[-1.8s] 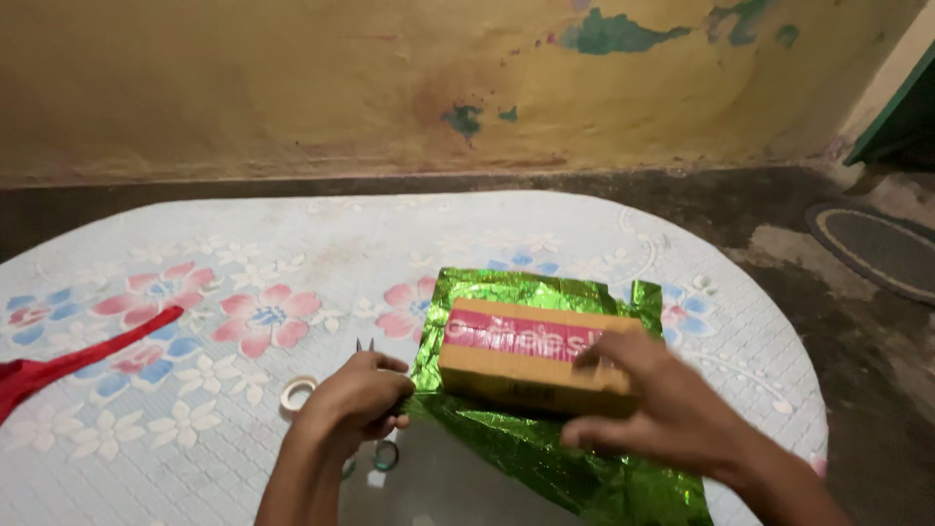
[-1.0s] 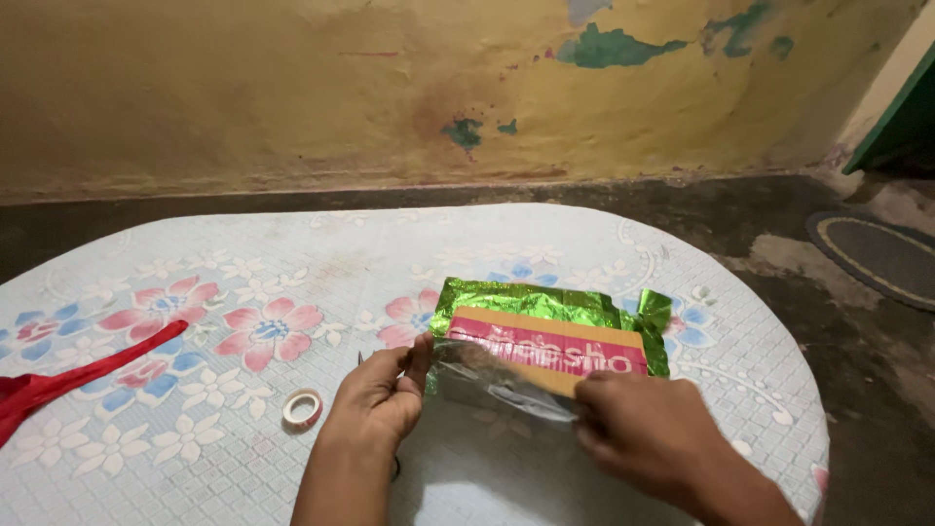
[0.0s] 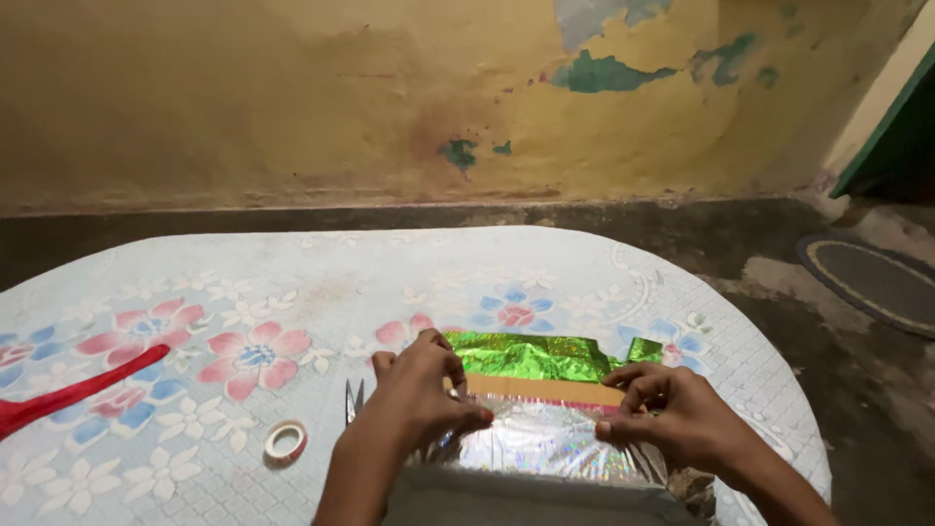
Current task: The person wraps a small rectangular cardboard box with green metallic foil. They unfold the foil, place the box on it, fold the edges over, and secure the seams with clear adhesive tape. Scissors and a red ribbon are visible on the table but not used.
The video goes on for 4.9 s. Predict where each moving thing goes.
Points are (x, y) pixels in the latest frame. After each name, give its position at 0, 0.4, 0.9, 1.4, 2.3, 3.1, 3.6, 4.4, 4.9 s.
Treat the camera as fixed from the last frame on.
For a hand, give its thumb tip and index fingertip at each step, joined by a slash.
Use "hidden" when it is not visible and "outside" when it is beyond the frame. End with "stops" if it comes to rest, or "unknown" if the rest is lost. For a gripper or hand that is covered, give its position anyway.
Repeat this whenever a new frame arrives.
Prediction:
green and silver foil sheet: (541, 415) (532, 427) (533, 424) (529, 424) (529, 433) (535, 423) stops
small roll of adhesive tape: (285, 441) (285, 441) (285, 441) (285, 441) (285, 441) (285, 441) (285, 441) (293, 431) (540, 369)
left hand: (491, 429)/(455, 392) (480, 422)/(447, 408) (467, 397)/(494, 379) (548, 452)/(564, 430) (548, 453)/(529, 387) (436, 412)/(379, 379) (369, 472)/(371, 410) (316, 445)/(285, 416) (548, 372)/(551, 379)
right hand: (598, 426)/(625, 434) (600, 436)/(634, 445) (599, 423)/(630, 404) (602, 423)/(628, 409) (555, 460)/(545, 392) (572, 428)/(572, 373) (567, 428)/(570, 374) (566, 431)/(570, 377) (569, 439)/(573, 383)

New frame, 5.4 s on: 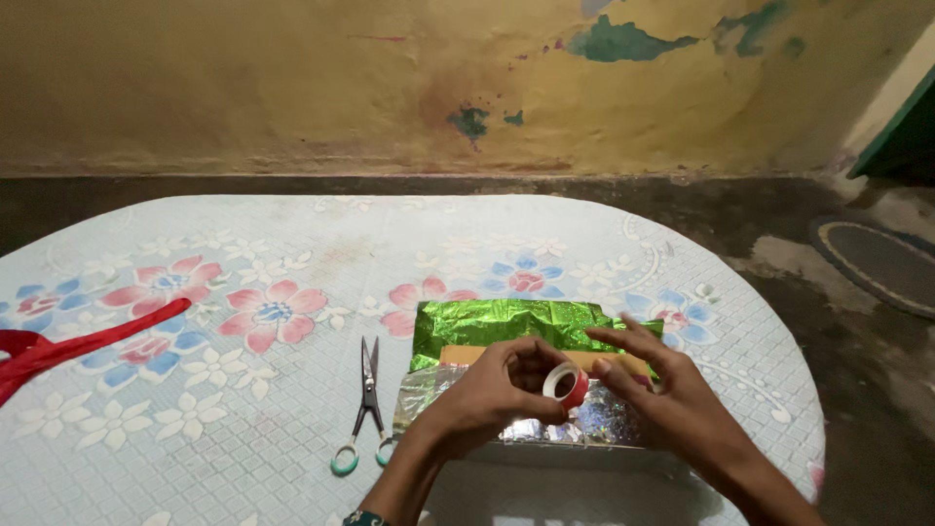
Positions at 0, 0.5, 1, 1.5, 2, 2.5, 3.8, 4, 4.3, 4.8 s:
small roll of adhesive tape: (565, 386) (569, 397) (574, 393) (574, 393) (573, 396) (574, 395) (570, 390) (562, 383) (559, 381) (538, 361)
left hand: (566, 417)/(568, 373) (568, 382)/(568, 362) (563, 406)/(555, 377) (563, 415)/(563, 385) (568, 406)/(565, 386) (566, 408)/(560, 386) (561, 382)/(565, 376) (557, 367)/(580, 355) (550, 371)/(583, 362) (532, 363)/(549, 347)
right hand: (600, 369)/(590, 338) (587, 416)/(577, 390) (594, 380)/(587, 381) (595, 387)/(576, 389) (593, 394)/(588, 395) (597, 387)/(592, 395) (602, 387)/(582, 362) (605, 383)/(589, 359) (595, 382)/(577, 379) (601, 380)/(572, 379)

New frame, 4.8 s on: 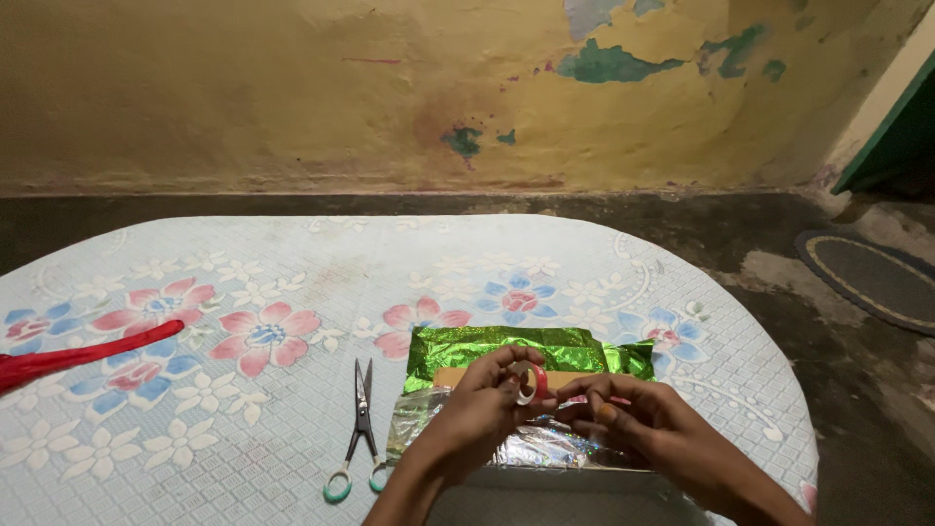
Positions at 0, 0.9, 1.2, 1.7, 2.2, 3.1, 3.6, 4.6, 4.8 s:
strip of clear tape: (573, 402) (595, 401) (593, 393) (592, 395) (592, 396) (597, 379) (593, 387) stops
left hand: (523, 383)/(540, 368) (556, 412)/(548, 381) (577, 389)/(552, 389) (572, 393)/(554, 385) (569, 396)/(554, 386) (567, 393)/(553, 383) stops
right hand: (592, 401)/(563, 399) (608, 388)/(600, 393) (605, 389)/(602, 392) (600, 402)/(600, 392) (597, 404)/(600, 394) (601, 376)/(618, 371) (589, 390)/(622, 367) (599, 397)/(613, 372) (603, 399)/(614, 371)

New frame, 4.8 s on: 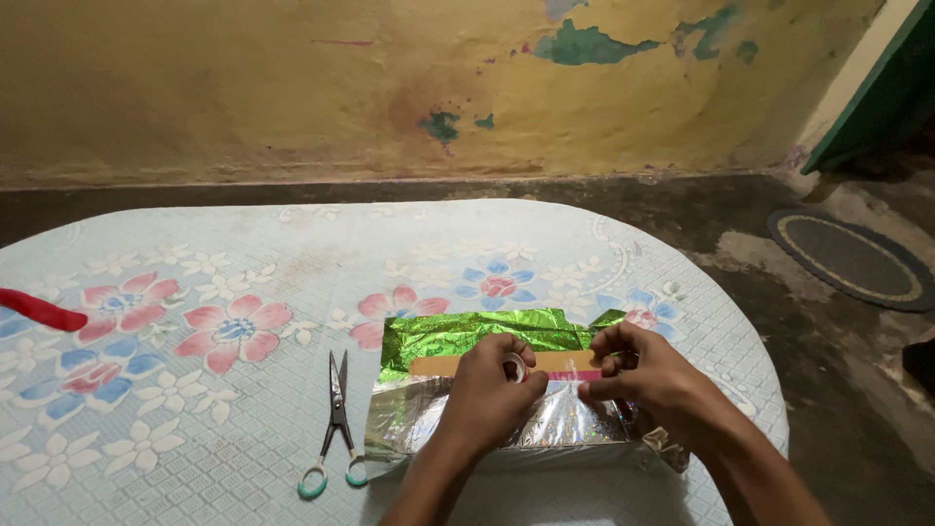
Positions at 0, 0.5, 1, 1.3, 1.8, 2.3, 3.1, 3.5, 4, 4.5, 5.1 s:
small roll of adhesive tape: (513, 368) (516, 371) (516, 378) (516, 378) (512, 372) (508, 375) (509, 369) (519, 381) (541, 373) (539, 376) (541, 382)
left hand: (539, 377)/(527, 369) (544, 401)/(532, 370) (540, 403)/(520, 327) (544, 409)/(515, 331) (538, 402)/(515, 328) (537, 403)/(513, 333) (541, 394)/(517, 331) (551, 423)/(536, 329) (529, 374)/(535, 379) (533, 379)/(533, 387) (538, 380)/(540, 385)
right hand: (580, 384)/(591, 356) (593, 358)/(597, 349) (531, 394)/(514, 358) (530, 386)/(523, 363) (538, 389)/(530, 370) (535, 384)/(530, 373) (533, 383)/(534, 372) (531, 382)/(520, 366) (551, 387)/(548, 372) (549, 390)/(541, 387) (551, 381)/(551, 387)

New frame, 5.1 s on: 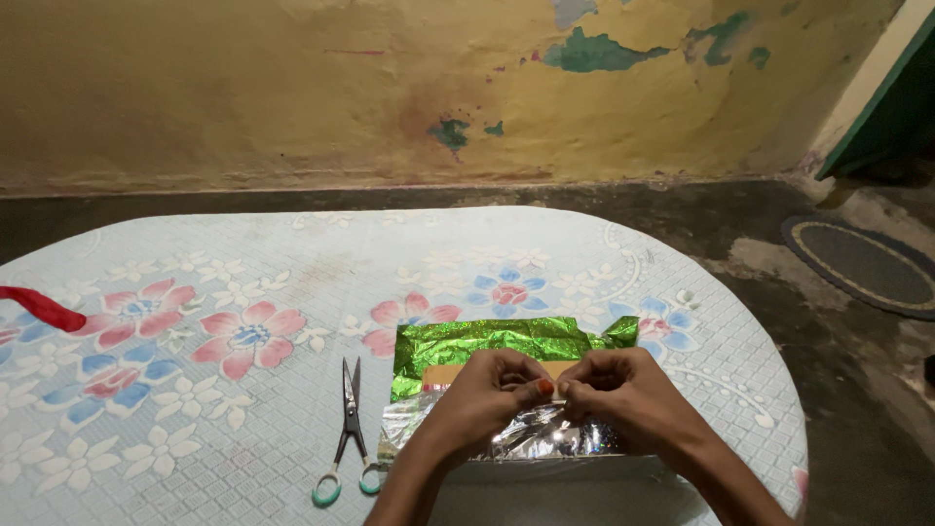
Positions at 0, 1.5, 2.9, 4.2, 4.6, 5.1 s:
small roll of adhesive tape: (554, 390) (559, 395) (556, 388) (546, 371) stops
left hand: (550, 389)/(553, 393) (549, 412)/(554, 397) (555, 395)/(556, 390) (566, 383)/(548, 381) stops
right hand: (564, 389)/(563, 395) (576, 386)/(572, 400) (569, 387)/(559, 399) (571, 369)/(566, 355) stops

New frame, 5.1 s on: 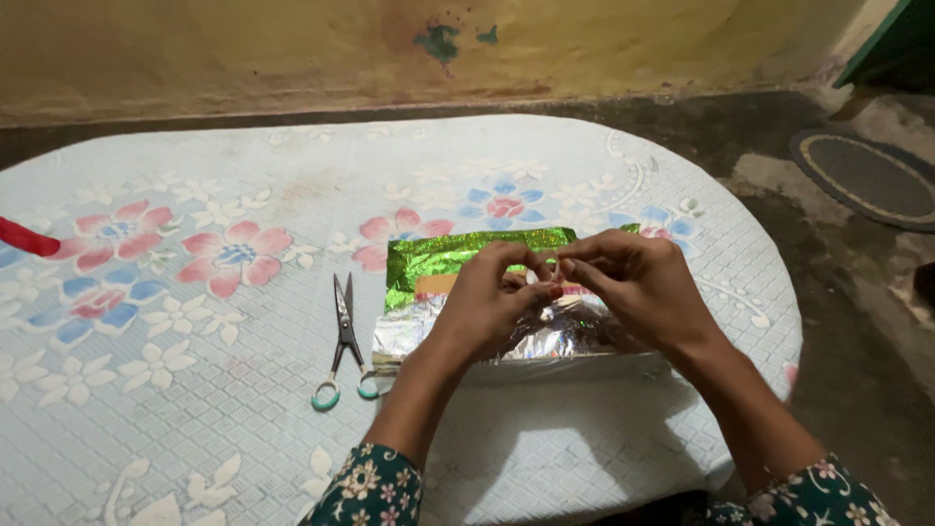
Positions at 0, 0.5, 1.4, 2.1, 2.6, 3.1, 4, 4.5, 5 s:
small roll of adhesive tape: (541, 275) (539, 278) (542, 272) (542, 274) (531, 269) (481, 268) (316, 317) (304, 321) (304, 321)
strip of clear tape: hidden hidden hidden hidden (555, 261) (517, 273) (481, 297) (490, 286) (495, 295)
left hand: (558, 288)/(541, 286) (565, 290)/(543, 289) (558, 282)/(546, 283) (559, 285)/(542, 284) (542, 273)/(540, 268) (488, 279)/(502, 265) (317, 321)/(318, 315) (478, 287)/(484, 276) (480, 297)/(482, 301)
right hand: (571, 269)/(561, 254) (565, 276)/(572, 268) (574, 263)/(573, 263) (574, 261)/(570, 262) (581, 252)/(565, 264) (549, 263)/(537, 279) (502, 280)/(494, 292) (500, 285)/(495, 305) (509, 281)/(503, 306)

